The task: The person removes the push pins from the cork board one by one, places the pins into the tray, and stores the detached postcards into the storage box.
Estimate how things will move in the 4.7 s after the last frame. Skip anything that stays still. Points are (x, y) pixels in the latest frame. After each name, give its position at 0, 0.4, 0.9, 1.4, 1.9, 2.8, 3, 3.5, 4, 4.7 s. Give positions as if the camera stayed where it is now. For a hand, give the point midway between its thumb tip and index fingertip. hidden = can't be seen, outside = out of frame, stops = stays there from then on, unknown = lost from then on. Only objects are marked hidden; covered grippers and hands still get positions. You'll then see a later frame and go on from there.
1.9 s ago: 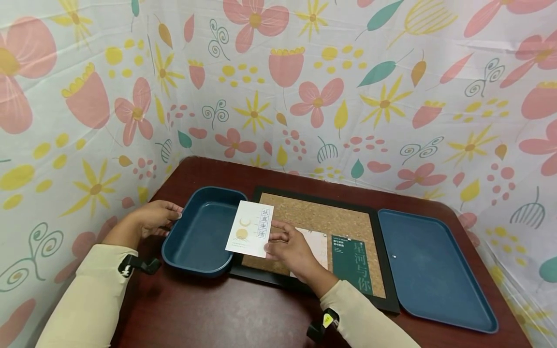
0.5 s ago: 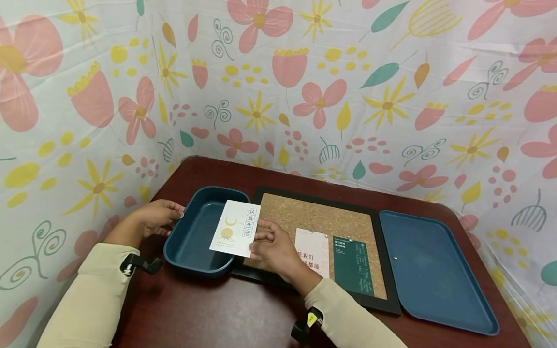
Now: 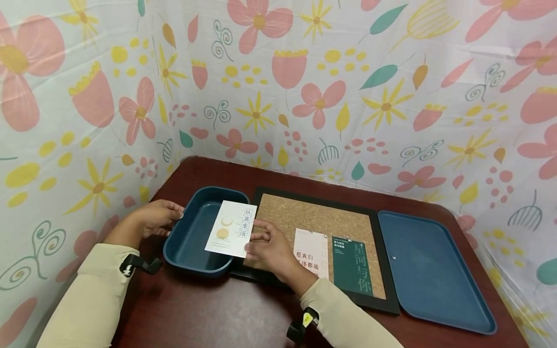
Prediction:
left hand: (194, 215) (194, 215) (194, 215) (194, 215) (194, 214) (195, 203) (205, 198) (240, 213) (272, 248) (302, 288)
right hand: (257, 235) (254, 236) (250, 236) (250, 236) (257, 237) (278, 236) (282, 235) (289, 235) (296, 235) (309, 232)

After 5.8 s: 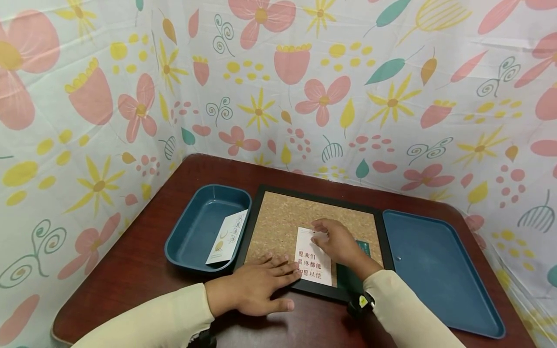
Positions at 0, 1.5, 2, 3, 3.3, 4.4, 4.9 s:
small metal push pin: hidden (314, 230) (314, 230) (316, 228) (317, 227) (339, 232) (349, 232)
right hand: (321, 231) (322, 233) (322, 233) (326, 229) (329, 227) (349, 233) (360, 234)

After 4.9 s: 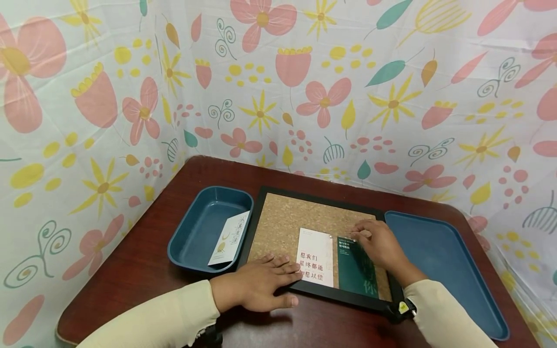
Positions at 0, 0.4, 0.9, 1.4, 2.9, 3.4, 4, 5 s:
small metal push pin: (351, 233) (359, 234) (371, 235) (380, 237) (411, 246) (402, 254) stops
right hand: (362, 235) (369, 235) (380, 237) (389, 238) (420, 246) (413, 243) (387, 237) (358, 233)

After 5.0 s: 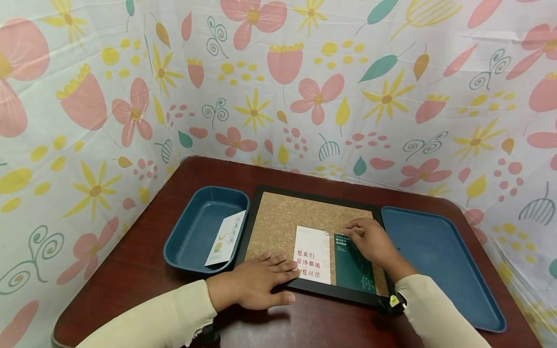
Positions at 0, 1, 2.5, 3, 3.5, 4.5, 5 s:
small metal push pin: (327, 234) (327, 234) (327, 233) (329, 233) (336, 233) (352, 234) (362, 236)
right hand: (355, 230) (337, 234) (337, 236) (338, 235) (346, 234) (361, 236) (372, 237)

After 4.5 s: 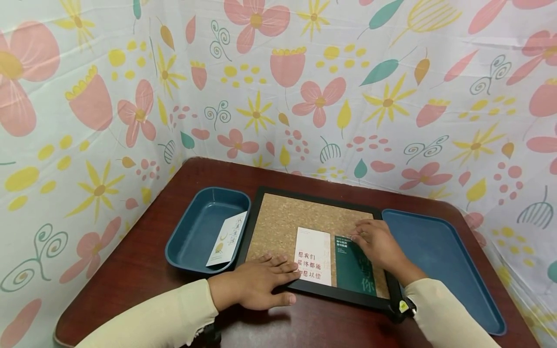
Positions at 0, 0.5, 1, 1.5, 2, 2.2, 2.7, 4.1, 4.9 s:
small metal push pin: (352, 236) (362, 238) (371, 239) (380, 240) (389, 242) (392, 242) (400, 243) hidden hidden
right hand: (362, 238) (372, 239) (381, 240) (390, 242) (398, 243) (401, 244) (409, 244) (394, 247) (372, 249)

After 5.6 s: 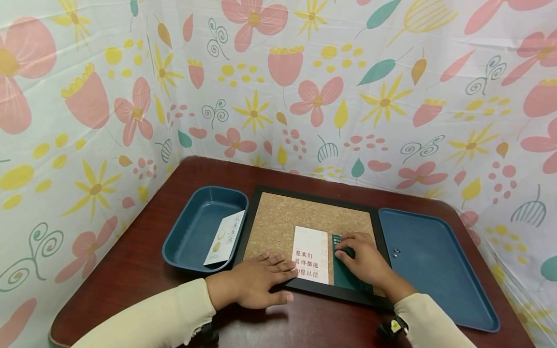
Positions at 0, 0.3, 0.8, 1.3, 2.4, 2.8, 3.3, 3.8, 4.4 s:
pale pink postcard with red text: (311, 255) (311, 255) (311, 255) (310, 251) (311, 248) (312, 246) (308, 239) (297, 235) (275, 231)
right hand: (345, 251) (340, 254) (336, 255) (334, 250) (338, 248) (339, 247) (335, 241) (324, 237) (303, 232)

